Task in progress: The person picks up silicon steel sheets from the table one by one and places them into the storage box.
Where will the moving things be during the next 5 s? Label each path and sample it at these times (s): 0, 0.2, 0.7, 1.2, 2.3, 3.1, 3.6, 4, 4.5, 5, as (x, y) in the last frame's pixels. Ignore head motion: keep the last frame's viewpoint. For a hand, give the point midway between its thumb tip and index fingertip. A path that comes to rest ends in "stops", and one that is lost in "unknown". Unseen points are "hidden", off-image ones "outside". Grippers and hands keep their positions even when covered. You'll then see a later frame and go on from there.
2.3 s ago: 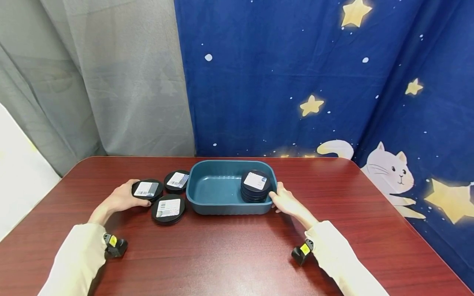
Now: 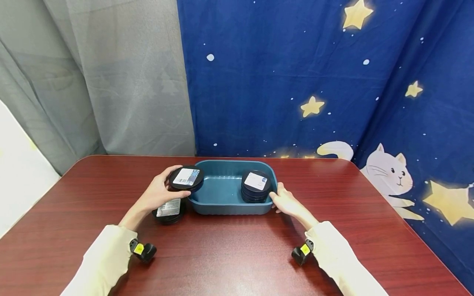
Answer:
black round steel sheet pack with white label: (186, 178) (191, 178) (205, 179) (214, 179) (219, 185) (217, 191) stops
left hand: (181, 180) (187, 180) (199, 179) (208, 179) (215, 186) (210, 194) (208, 195) (210, 193) (210, 177) (192, 168)

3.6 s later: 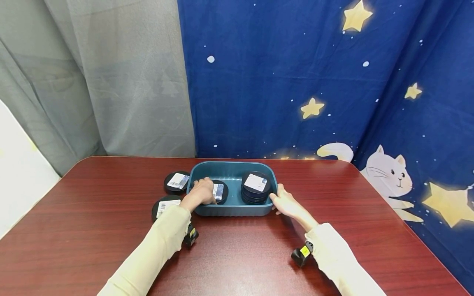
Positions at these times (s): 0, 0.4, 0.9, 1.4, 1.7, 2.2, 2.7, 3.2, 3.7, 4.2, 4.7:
left hand: (208, 196) (210, 194) (210, 178) (192, 169) (181, 169) (164, 176) (156, 186) (159, 198) (160, 210) (164, 213) (164, 212)

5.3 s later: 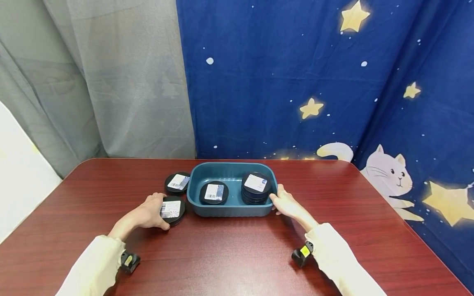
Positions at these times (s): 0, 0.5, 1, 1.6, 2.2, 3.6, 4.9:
black round steel sheet pack with white label: (170, 210) (170, 204) (169, 195) (168, 188) (175, 184) (195, 183) (209, 178)
left hand: (163, 214) (163, 207) (165, 196) (163, 189) (170, 185) (190, 183) (204, 178)

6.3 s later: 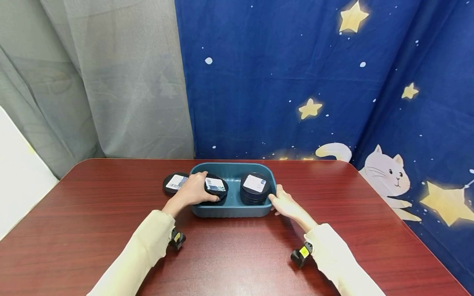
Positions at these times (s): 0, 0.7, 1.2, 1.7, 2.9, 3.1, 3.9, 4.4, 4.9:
left hand: (208, 185) (206, 192) (206, 194) (207, 194) (202, 175) (195, 172) (165, 171) (159, 176) (160, 180)

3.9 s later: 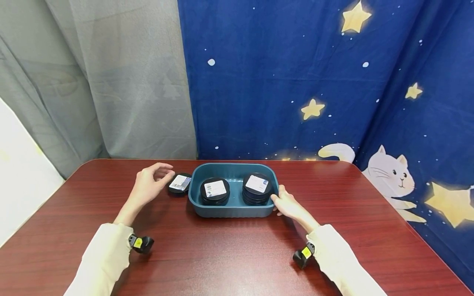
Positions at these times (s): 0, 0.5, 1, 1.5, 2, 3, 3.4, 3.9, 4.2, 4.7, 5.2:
black round steel sheet pack with white label: (179, 183) (179, 183) (179, 183) (179, 183) (181, 182) (182, 183) (180, 184) (177, 182) (175, 176) (182, 171) (194, 173)
left hand: (168, 171) (162, 176) (163, 180) (169, 182) (174, 184) (175, 190) (173, 189) (168, 184) (167, 177) (174, 171) (188, 173)

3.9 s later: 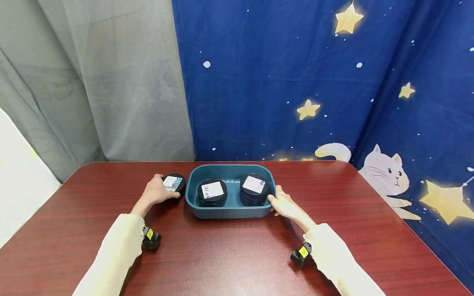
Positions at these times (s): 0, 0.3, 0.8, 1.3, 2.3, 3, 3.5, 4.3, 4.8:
black round steel sheet pack with white label: (173, 183) (172, 178) (178, 172) (190, 175) (204, 180) (208, 182) (210, 185) stops
left hand: (165, 186) (164, 179) (171, 173) (185, 175) (201, 181) (204, 182) (204, 184) stops

